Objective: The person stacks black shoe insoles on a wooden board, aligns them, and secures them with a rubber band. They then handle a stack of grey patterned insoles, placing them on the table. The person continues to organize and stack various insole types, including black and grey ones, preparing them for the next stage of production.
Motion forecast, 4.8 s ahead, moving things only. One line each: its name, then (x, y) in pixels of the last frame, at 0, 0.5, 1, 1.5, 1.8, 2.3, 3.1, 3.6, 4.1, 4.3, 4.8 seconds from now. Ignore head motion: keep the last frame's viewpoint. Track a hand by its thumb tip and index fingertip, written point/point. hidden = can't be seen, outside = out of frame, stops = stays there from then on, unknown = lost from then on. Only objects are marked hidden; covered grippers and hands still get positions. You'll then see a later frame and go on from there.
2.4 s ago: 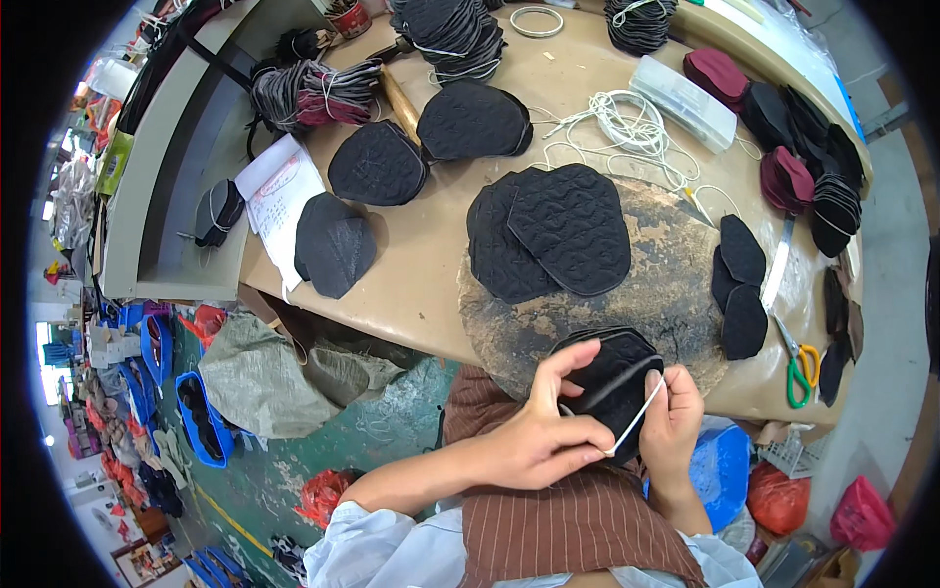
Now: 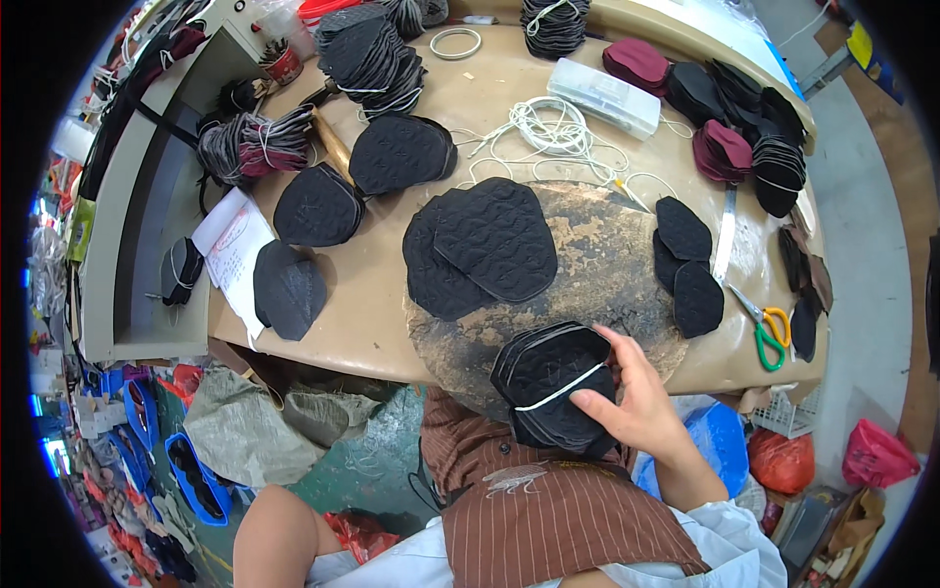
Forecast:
banded bundle of black insoles: (555, 387) (569, 421) (775, 263) stops
thick stack of black quilted insoles: (479, 247) (479, 247) (479, 247) (479, 247) (479, 247) (482, 250) (479, 281) (481, 283) (513, 343) (513, 344) (509, 350)
black quilted insole piece: (698, 300) (698, 300) (698, 300) (709, 317) (713, 341) (513, 224) hidden hidden hidden hidden hidden
insole with black and grey patterned sides: (683, 229) (683, 229) (683, 229) (683, 229) (683, 229) (683, 229) (683, 229) (683, 229) (683, 229) (684, 230) (710, 324)
right hand: (576, 397)/(598, 334) (587, 446)/(594, 360) (799, 263)/(803, 261) (711, 334)/(721, 307) (717, 355)/(724, 346) (534, 233)/(530, 221) (506, 317)/(510, 218) (498, 333)/(516, 221) (644, 254)/(684, 203) (682, 250)/(699, 222) (717, 295)/(713, 284)

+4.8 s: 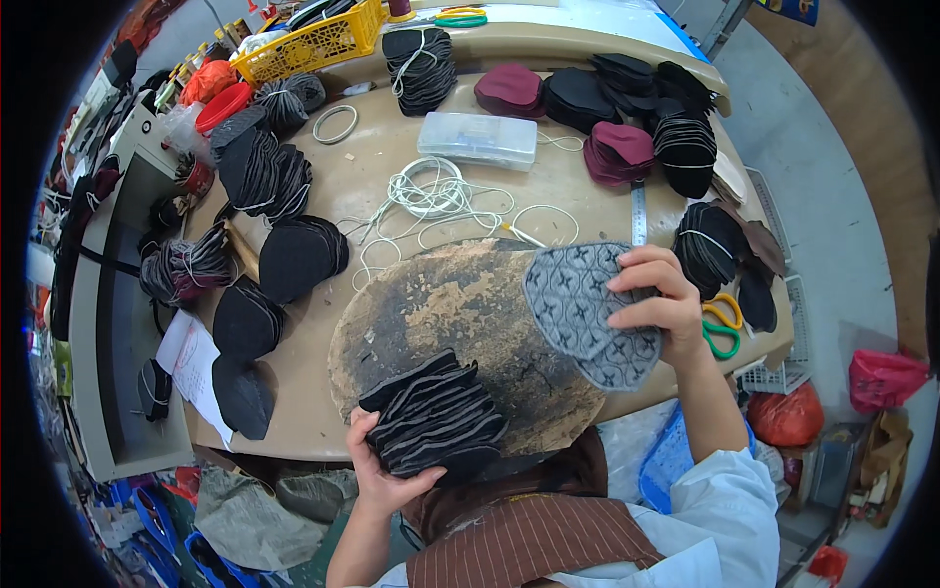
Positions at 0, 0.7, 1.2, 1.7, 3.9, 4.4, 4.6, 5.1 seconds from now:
thick stack of black quilted insoles: (433, 417) (474, 388) (448, 381) (443, 394) stops
insole with black and grey patterned sides: (617, 350) (544, 232) stops
insole with black and grey patterned sides: (570, 294) (520, 324) stops
left hand: (443, 471)/(373, 417) (483, 447)/(404, 350) (455, 440)/(384, 350) (472, 468)/(381, 334) (465, 451)/(365, 362) (465, 454)/(350, 374) (460, 443)/(345, 370) (466, 445)/(345, 373)
right hand: (625, 312)/(611, 307) (515, 435)/(501, 345) (542, 379)/(550, 258) (478, 460)/(451, 325) (499, 456)/(478, 334) (508, 473)/(495, 442) (506, 470)/(493, 451) (500, 461)/(487, 457)

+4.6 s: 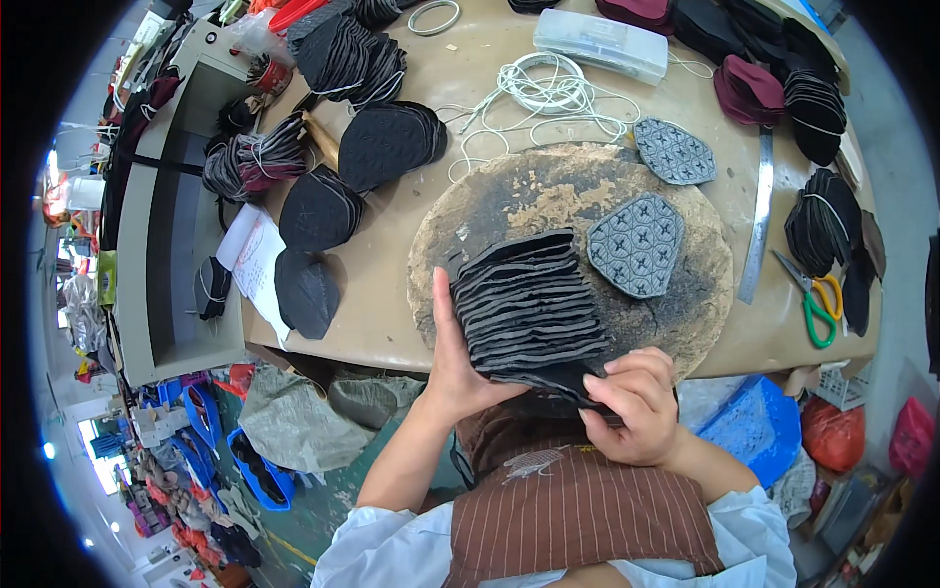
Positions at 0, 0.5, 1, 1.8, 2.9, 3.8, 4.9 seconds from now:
right hand: (587, 412)/(582, 388) (581, 399)/(572, 393) (578, 399)/(565, 386) (568, 401)/(559, 349) (571, 400)/(556, 374) (559, 397)/(563, 326) (541, 396)/(562, 289)

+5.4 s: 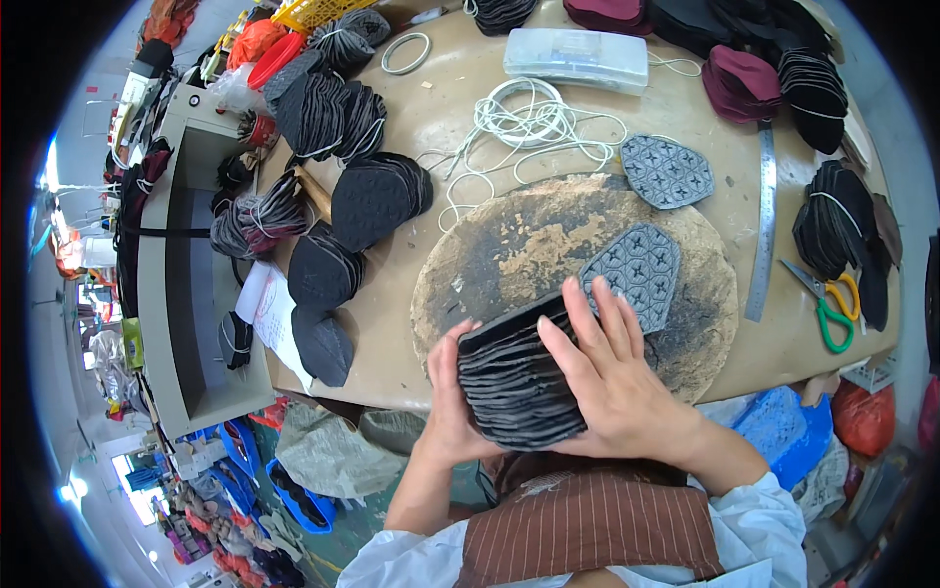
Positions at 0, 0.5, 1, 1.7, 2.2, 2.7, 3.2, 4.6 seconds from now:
banded bundle of black insoles: (833, 219) (833, 219) (833, 219) (833, 219) (833, 219) (833, 219) (833, 219) (719, 124)
thick stack of black quilted insoles: (521, 373) (522, 356) (419, 356) (469, 297) (421, 239) (615, 399) (616, 348) (785, 43)
white rubber band: hidden hidden hidden (602, 211) (504, 266) (647, 390) (625, 332) (804, 122)
left hand: (533, 431)/(443, 335) (529, 409)/(442, 319) (370, 404)/(397, 319) (417, 340)/(445, 267) (408, 259)/(427, 212) (596, 434)/(593, 332) (590, 371)/(544, 265) (612, 341)/(612, 317)
right hand: (549, 435)/(543, 327) (561, 215)/(560, 153) (507, 113)/(521, 120) (623, 329)/(520, 124) (772, 450)/(714, 331) (595, 309)/(568, 265) (656, 374)/(639, 240) (845, 124)/(798, 86)

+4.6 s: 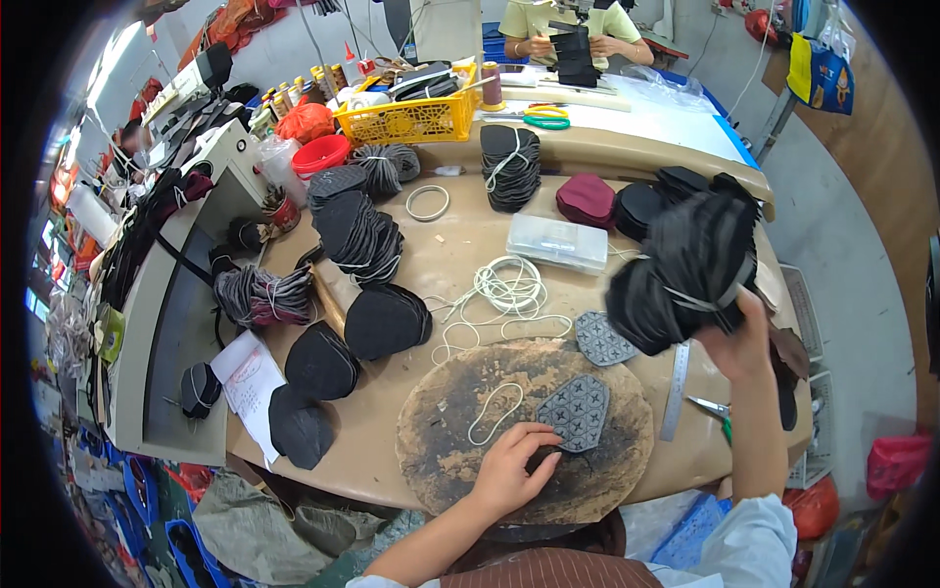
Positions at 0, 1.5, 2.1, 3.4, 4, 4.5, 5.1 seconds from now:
banded bundle of black insoles: (649, 306) (450, 223) stops
thick stack of black quilted insoles: (702, 250) (450, 178) stops
small banded bundle of black insoles: (733, 271) (733, 271) (736, 222) (588, 156) stops
insole with black and grey patterned sides: (601, 340) (601, 340) (601, 340) (624, 327) (581, 421) (599, 415) (582, 419)
insole with black and grey patterned sides: (574, 413) (574, 413) (574, 413) (574, 412) (580, 437) (604, 425) hidden
thin stack of dark insole pieces: (301, 426) (301, 426) (301, 426) (301, 426) (301, 426) (314, 415) (349, 455)
white rubber band: (705, 301) (445, 167) stops
left hand: (557, 457)/(558, 440) (554, 462)/(556, 448) (549, 459)/(550, 448) (552, 424)/(534, 392) (509, 441)/(492, 408) (308, 419)/(268, 405) (344, 466)/(346, 438)
right hand: (740, 294)/(710, 273) (757, 217)/(777, 199) (730, 248)/(751, 223) (639, 346)/(643, 328) (600, 416)/(584, 376) (611, 396)/(604, 363) (449, 474)/(442, 443)

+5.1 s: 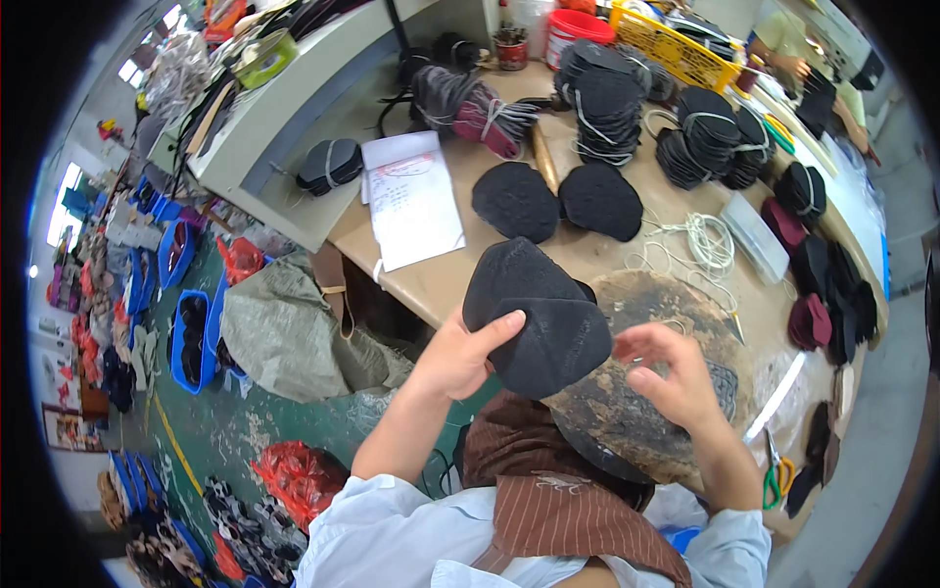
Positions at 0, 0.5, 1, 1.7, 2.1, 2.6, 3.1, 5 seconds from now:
thin stack of dark insole pieces: (526, 306) (583, 316) (619, 322) (653, 361) (628, 349) (640, 349) (636, 361) (677, 415)
single dark insole piece: (555, 347) (606, 367) (629, 376) (650, 405) (637, 395) (802, 488) (804, 487) hidden
left hand: (515, 314)/(522, 286) (572, 324)/(579, 308) (601, 325)/(606, 309) (631, 354)/(631, 342) (624, 341)/(625, 329) (630, 331)/(642, 335) (628, 339)/(639, 341) (664, 396)/(680, 396)
right hand: (621, 375)/(625, 342) (637, 372)/(625, 375) (668, 396)/(647, 389) (691, 415)/(678, 416) (698, 413)/(695, 402) (813, 497)/(811, 493) (827, 498)/(829, 493) (680, 452)/(678, 441)

